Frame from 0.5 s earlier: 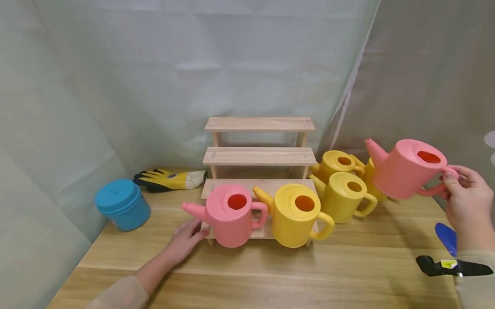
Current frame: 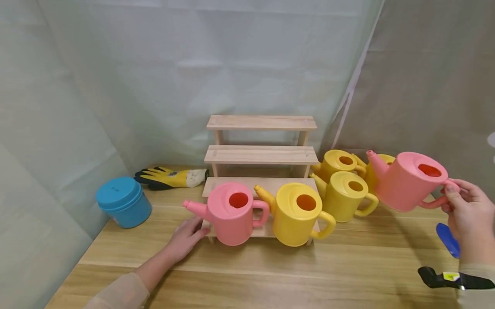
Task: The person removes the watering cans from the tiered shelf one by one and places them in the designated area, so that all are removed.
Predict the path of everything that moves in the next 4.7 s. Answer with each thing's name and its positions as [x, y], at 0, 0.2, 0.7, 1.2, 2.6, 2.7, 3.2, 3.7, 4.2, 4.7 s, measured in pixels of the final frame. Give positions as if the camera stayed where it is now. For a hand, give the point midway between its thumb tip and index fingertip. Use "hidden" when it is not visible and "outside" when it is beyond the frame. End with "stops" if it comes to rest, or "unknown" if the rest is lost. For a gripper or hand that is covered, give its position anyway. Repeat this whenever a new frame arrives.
pink watering can: [410, 181] [407, 184] [399, 199] hidden [400, 200] stops
right hand: [443, 182] [439, 186] [426, 201] unknown

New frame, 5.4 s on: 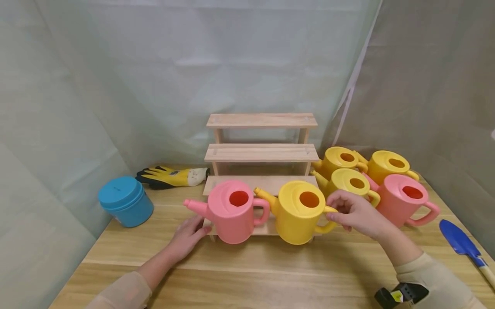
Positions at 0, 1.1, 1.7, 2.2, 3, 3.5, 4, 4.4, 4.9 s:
yellow watering can: [299, 212] [327, 210] [357, 212] [369, 222] [362, 227] stops
right hand: [320, 213] [349, 204] [382, 207] [392, 217] [384, 224] [380, 226] [381, 221] [380, 209] [365, 195]

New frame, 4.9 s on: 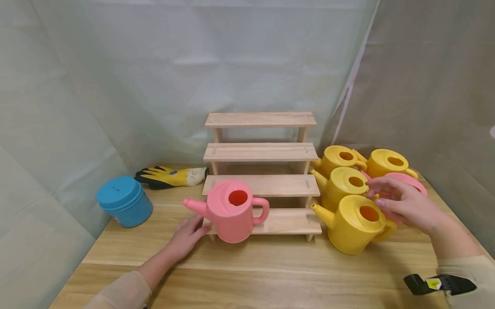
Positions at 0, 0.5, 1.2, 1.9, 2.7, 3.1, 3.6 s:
pink watering can: [231, 211] [231, 211] [231, 211] [231, 211] [238, 209] [253, 198] [280, 182]
right hand: [364, 194] [331, 187] [276, 193] [244, 205] [251, 199] [268, 187] [299, 171]

